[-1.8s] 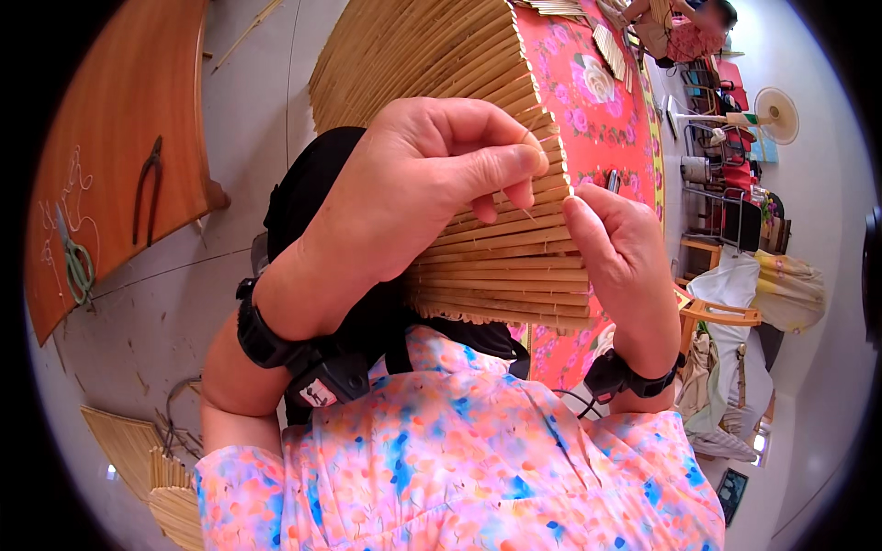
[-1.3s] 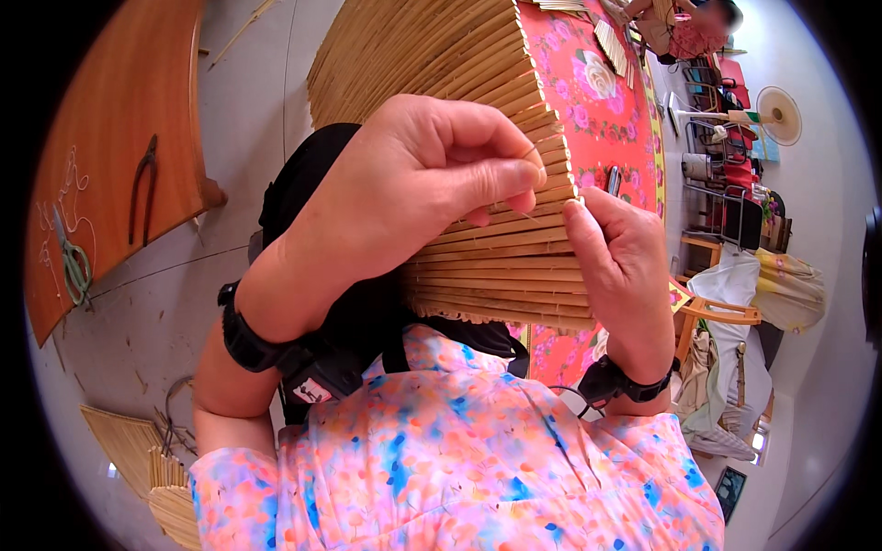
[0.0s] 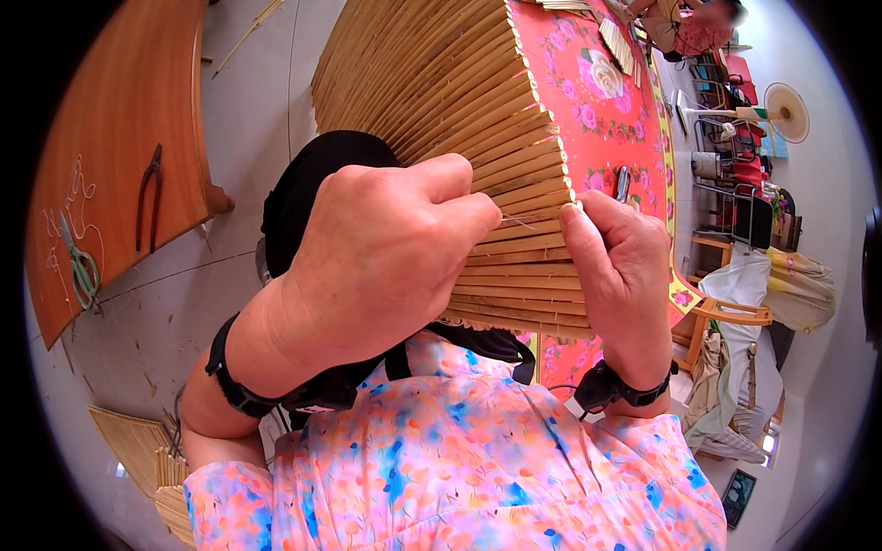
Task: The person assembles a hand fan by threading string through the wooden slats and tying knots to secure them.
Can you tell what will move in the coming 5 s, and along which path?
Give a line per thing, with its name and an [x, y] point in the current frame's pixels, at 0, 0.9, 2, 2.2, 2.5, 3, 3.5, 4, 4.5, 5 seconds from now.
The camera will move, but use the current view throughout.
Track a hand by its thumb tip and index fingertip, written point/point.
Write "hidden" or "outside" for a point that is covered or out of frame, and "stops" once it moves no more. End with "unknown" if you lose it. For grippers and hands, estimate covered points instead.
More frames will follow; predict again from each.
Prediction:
fan-shaped panel of wooden slats: [441, 117] [484, 117] [492, 120] [492, 117] [491, 116] [487, 116] [469, 121] [469, 120] [466, 111] [467, 113]
long sewing needle: [521, 223] [467, 233] [434, 245] [434, 246] hidden hidden hidden hidden hidden hidden
short white thread: [518, 216] [463, 249] hidden hidden hidden hidden hidden hidden hidden hidden
left hand: [453, 225]/[477, 214] [425, 239]/[439, 230] [405, 248]/[442, 227] [408, 250]/[446, 230] [415, 244]/[447, 228] [427, 246]/[456, 233] [403, 246]/[428, 225] [409, 239]/[432, 223] stops
right hand: [568, 207]/[580, 240] [518, 275]/[525, 241] [505, 271]/[490, 193] [505, 274]/[492, 199] [503, 271]/[492, 199] [498, 275]/[488, 200] [504, 289]/[488, 201] [497, 290]/[500, 194] [500, 287]/[501, 196] [504, 286]/[500, 203]

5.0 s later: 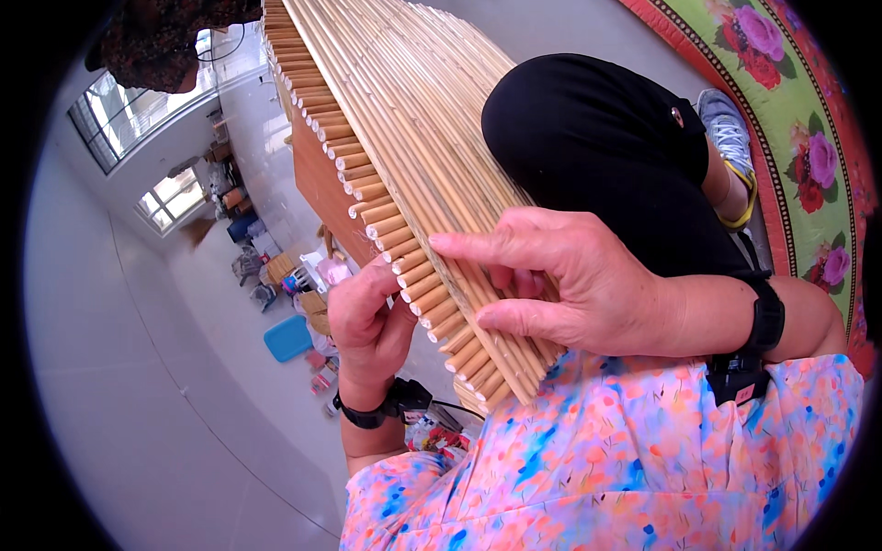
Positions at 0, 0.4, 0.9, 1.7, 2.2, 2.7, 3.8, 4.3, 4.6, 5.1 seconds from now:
fan-shaped panel of wooden slats: [411, 149] [419, 161] [400, 154] [398, 144] [420, 152] [444, 155] [424, 163] [409, 163] [413, 154] [409, 154]
long sewing needle: hidden hidden [528, 235] hidden hidden hidden [476, 271] [473, 261] hidden hidden
short white thread: hidden hidden hidden hidden [484, 284] [465, 278] [474, 263] hidden hidden hidden
left hand: [417, 284]/[415, 272] [428, 276]/[420, 274] [483, 252]/[463, 249] [490, 261]/[451, 260] [480, 282]/[453, 277] [462, 287]/[442, 285] [455, 280]/[461, 268] [452, 277]/[459, 263] stops
right hand: [487, 320]/[439, 250] [512, 312]/[509, 283] [510, 313]/[549, 305] [509, 277]/[537, 322] [503, 286]/[514, 337] [517, 275]/[530, 328] [505, 320]/[522, 297] [519, 366]/[485, 281] [524, 367]/[496, 290] [520, 365]/[492, 292]

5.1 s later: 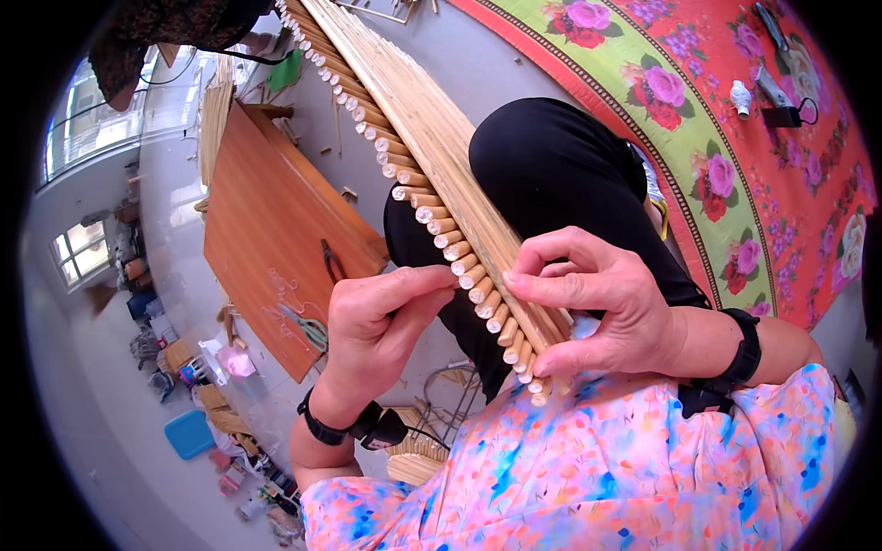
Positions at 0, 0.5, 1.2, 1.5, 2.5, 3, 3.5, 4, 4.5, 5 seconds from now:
fan-shaped panel of wooden slats: [420, 152] [416, 152] [421, 154] [422, 162] [413, 216] [375, 304] [417, 290] [563, 111] [483, 144] [374, 118]
left hand: [442, 296]/[450, 276] [437, 293]/[440, 285] [439, 286]/[435, 285] [437, 282]/[425, 261] [335, 237]/[312, 201] [286, 413]/[228, 375] [303, 407]/[244, 352] [523, 211]/[575, 210] [572, 238]/[633, 286] [357, 294]/[446, 284]
right hand: [536, 373]/[507, 289] [529, 375]/[501, 281] [526, 370]/[498, 279] [526, 383]/[497, 278] [548, 423]/[523, 390] [515, 453]/[490, 396] [514, 458]/[499, 413] [702, 350]/[666, 281] [577, 86]/[570, 89] outside

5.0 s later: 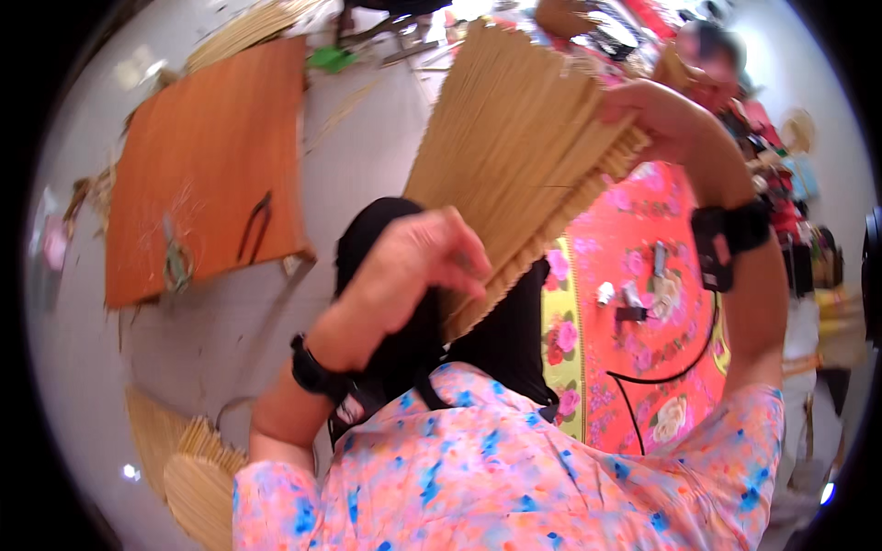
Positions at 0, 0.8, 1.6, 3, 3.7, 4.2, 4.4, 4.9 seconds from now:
fan-shaped panel of wooden slats: [517, 152] [515, 149] [511, 124] [516, 131] [509, 141] [503, 146] stops
dark metal pliers: [256, 223] [311, 197] [521, 221] [526, 222] [473, 220] [490, 263] [438, 247] [265, 197]
long sewing needle: hidden hidden hidden hidden [478, 188] [492, 230] [483, 247] [462, 291]
left hand: [443, 206]/[473, 251] [300, 203]/[309, 211] [515, 264]/[501, 252] [525, 263]/[517, 258] [485, 275]/[466, 280] [479, 316]/[454, 317] [414, 280]/[399, 276] [273, 217]/[263, 209]
right hand: [611, 112]/[589, 121] [598, 178]/[585, 184] [572, 162]/[568, 153] [559, 157]/[563, 166] [572, 159]/[579, 169] [542, 236]/[543, 221] [573, 235]/[573, 223] [510, 292]/[509, 283]

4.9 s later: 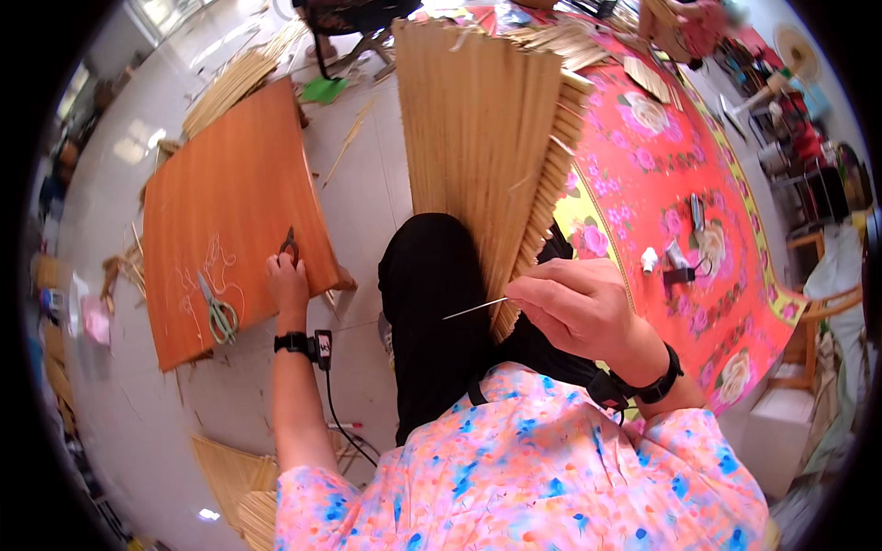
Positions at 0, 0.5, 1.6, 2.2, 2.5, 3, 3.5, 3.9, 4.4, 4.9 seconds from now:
fan-shaped panel of wooden slats: [489, 145] [481, 142] [433, 134] [418, 145] [403, 156] [492, 130] [516, 142] [511, 137] [506, 137] [492, 146]
long sewing needle: [475, 309] [492, 316] [516, 286] [538, 290] [549, 293] [568, 296] hidden hidden hidden [559, 305]
short white thread: [520, 183] [520, 183] hidden hidden hidden [576, 145] [519, 167] [503, 171] [481, 178] [455, 186]
left hand: [301, 264]/[290, 259] [462, 201]/[453, 172] [478, 197]/[483, 168] [441, 230]/[427, 158] [397, 265]/[397, 181] [559, 189]/[535, 187] [549, 209]/[539, 198] [547, 222]/[542, 211] [522, 243]/[529, 222] [534, 321]/[534, 306]
right hand: [524, 298]/[520, 291] [532, 307]/[534, 300] [526, 275]/[536, 273] [522, 286]/[528, 280] [523, 290]/[528, 286] [581, 275]/[581, 271] [614, 251]/[606, 249] [608, 260]/[600, 262] [613, 261]/[605, 260] [566, 299]/[566, 292]

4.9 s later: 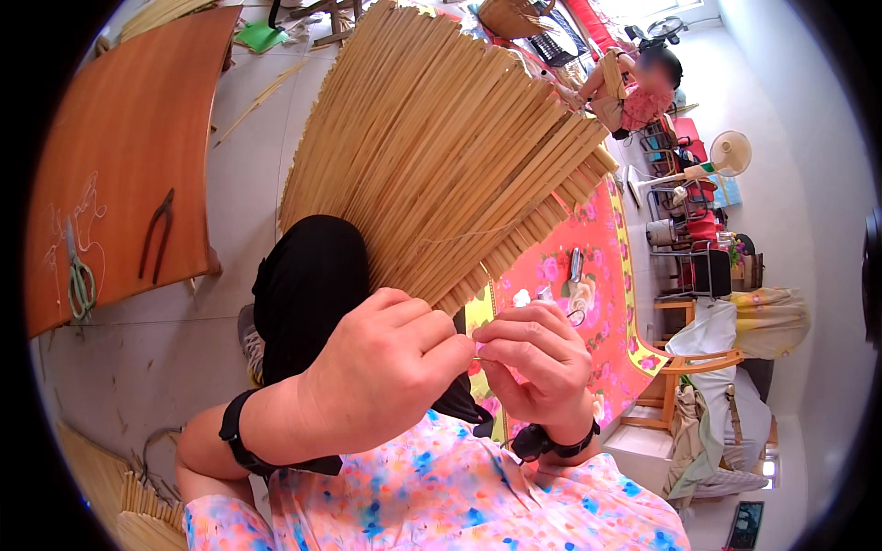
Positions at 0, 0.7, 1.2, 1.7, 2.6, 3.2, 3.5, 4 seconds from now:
long sewing needle: [477, 358] hidden hidden hidden hidden [427, 430] hidden hidden
short white thread: [469, 236] [117, 285] [91, 292] hidden hidden hidden hidden hidden
long white string: [91, 207] [91, 207] [91, 207] [88, 209] [149, 381] [190, 401] [359, 433] [358, 464]
left hand: [446, 370]/[454, 357] [487, 360]/[478, 348] [134, 249]/[128, 248] [112, 263]/[113, 265] [369, 398]/[362, 397] [358, 408]/[369, 409] [342, 355]/[364, 357] [307, 397]/[334, 396]
right hand: [483, 352]/[489, 347] [498, 339]/[497, 338] [526, 302]/[531, 309] [514, 311]/[513, 313] [401, 419]/[403, 410] [432, 414]/[428, 408] [389, 434]/[393, 434] [400, 449]/[403, 452]

